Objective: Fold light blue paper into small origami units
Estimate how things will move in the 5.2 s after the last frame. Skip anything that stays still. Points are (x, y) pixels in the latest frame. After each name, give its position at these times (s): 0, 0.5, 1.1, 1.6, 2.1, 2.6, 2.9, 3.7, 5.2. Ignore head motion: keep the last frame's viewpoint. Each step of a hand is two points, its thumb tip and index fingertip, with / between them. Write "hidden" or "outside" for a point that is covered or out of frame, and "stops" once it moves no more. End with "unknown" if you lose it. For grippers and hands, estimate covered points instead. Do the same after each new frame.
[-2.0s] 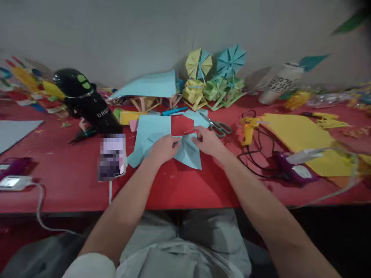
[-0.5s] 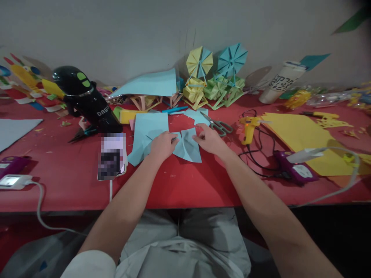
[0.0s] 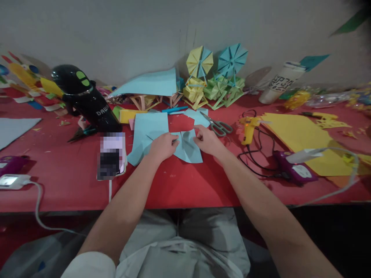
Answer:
creased light blue paper square: (164, 141) (164, 140) (163, 138) (163, 138) (162, 137) (162, 137) (162, 137) (162, 134) (163, 133)
narrow light blue paper strip: (192, 147) (192, 147) (191, 142) (191, 144) (191, 142) (191, 142) (192, 142) (189, 137) (191, 137)

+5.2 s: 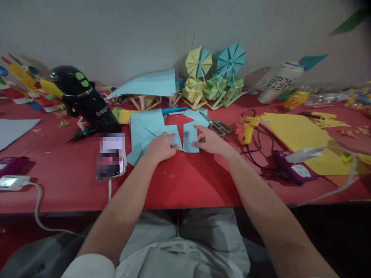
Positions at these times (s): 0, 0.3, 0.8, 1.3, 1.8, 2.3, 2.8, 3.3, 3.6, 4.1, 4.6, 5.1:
creased light blue paper square: (162, 134) (162, 134) (162, 134) (162, 133) (162, 133) (161, 134) (164, 132) (181, 137) (185, 136) (185, 128) (175, 125) (179, 125)
narrow light blue paper strip: (191, 137) (191, 137) (191, 138) (188, 136) (191, 137) (189, 132) (189, 126) (188, 124) (188, 124) hidden hidden hidden
left hand: (178, 145)/(176, 137) (178, 145)/(175, 136) (179, 145)/(176, 137) (183, 150)/(176, 137) (182, 149)/(176, 137) (179, 142)/(174, 131) (175, 130)/(174, 122) (187, 139)/(193, 131) (186, 142)/(192, 126) (194, 140)/(187, 123) (186, 127)/(184, 130) (178, 129)/(171, 127)
right hand: (193, 144)/(191, 127) (192, 144)/(192, 127) (192, 144)/(192, 128) (193, 150)/(190, 131) (197, 148)/(194, 130) (199, 134)/(199, 124) (189, 139)/(191, 134) (190, 127)/(190, 132) (191, 127)/(193, 131) (186, 132)/(193, 137) (181, 141)/(191, 144) (191, 126)/(200, 132)

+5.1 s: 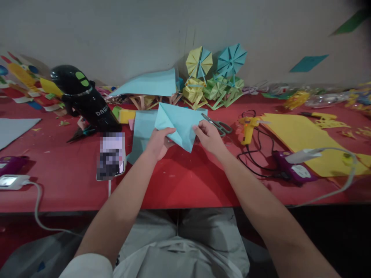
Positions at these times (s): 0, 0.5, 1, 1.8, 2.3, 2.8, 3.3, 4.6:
creased light blue paper square: (179, 125) (182, 133) (186, 131) (185, 134) (185, 144) (182, 146) (180, 141) (186, 156)
left hand: (178, 129)/(171, 127) (171, 130)/(169, 129) (179, 134)/(177, 128) (184, 135)/(178, 126) (189, 135)/(185, 135) (181, 130)/(176, 129) (178, 127)/(170, 125) (184, 137)/(182, 133)
right hand: (191, 126)/(200, 132) (195, 125)/(203, 128) (195, 130)/(194, 128) (201, 117)/(196, 122) (187, 135)/(193, 127) (182, 137)/(192, 141) (179, 143)/(194, 141) (182, 139)/(188, 142)

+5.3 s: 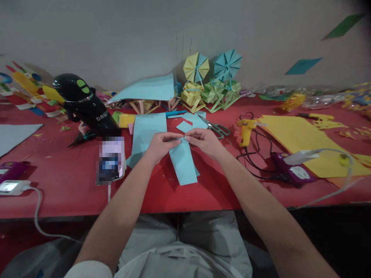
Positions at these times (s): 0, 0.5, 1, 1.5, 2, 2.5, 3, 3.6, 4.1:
creased light blue paper square: (183, 161) (179, 158) (171, 160) (171, 160) (170, 160) (171, 159) (171, 158) (179, 154) (178, 155)
left hand: (184, 141)/(182, 136) (185, 137)/(177, 132) (184, 141)/(177, 136) (184, 143)/(177, 136) (184, 143)/(177, 137) (183, 142)/(176, 135) (183, 140)/(176, 134) (179, 131)/(173, 137) (177, 130)/(174, 134)

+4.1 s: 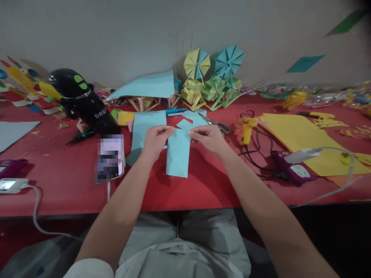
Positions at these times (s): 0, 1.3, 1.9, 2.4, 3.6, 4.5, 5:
creased light blue paper square: (178, 153) (183, 139) (187, 135) (188, 133) (189, 136) (185, 152) (181, 157)
left hand: (177, 128)/(174, 131) (180, 135)/(176, 134) (178, 134)/(174, 141) (176, 135)/(174, 141) (180, 141)/(176, 145) (181, 144)/(180, 149) (177, 145)/(182, 149)
right hand: (187, 134)/(188, 137) (196, 124)/(197, 128) (202, 121)/(201, 124) (204, 119)/(204, 122) (202, 121)/(203, 124) (191, 144)/(194, 141) (185, 146)/(182, 148)

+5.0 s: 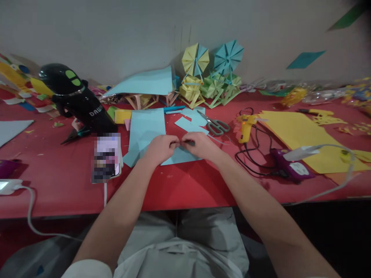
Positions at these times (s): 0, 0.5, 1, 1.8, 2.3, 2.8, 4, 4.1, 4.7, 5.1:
creased light blue paper square: (179, 155) (175, 149) (177, 147) (182, 156) (177, 150) (178, 151) (188, 143) (188, 143) (187, 134) (187, 144)
left hand: (176, 144)/(180, 148) (167, 139)/(172, 142) (171, 138)/(173, 141) (179, 143)/(180, 147) (170, 138)/(172, 142) (174, 140)/(177, 142) (168, 139)/(167, 141) (167, 140)/(166, 141) (174, 130)/(173, 126) (176, 138)/(177, 136)
right hand: (183, 145)/(181, 147) (193, 139)/(193, 142) (183, 139)/(182, 141) (184, 144)/(186, 146) (196, 143)/(197, 146) (182, 140)/(182, 144) (195, 133)/(193, 136) (196, 133)/(195, 136) (199, 125)/(198, 130) (192, 136)/(189, 138)

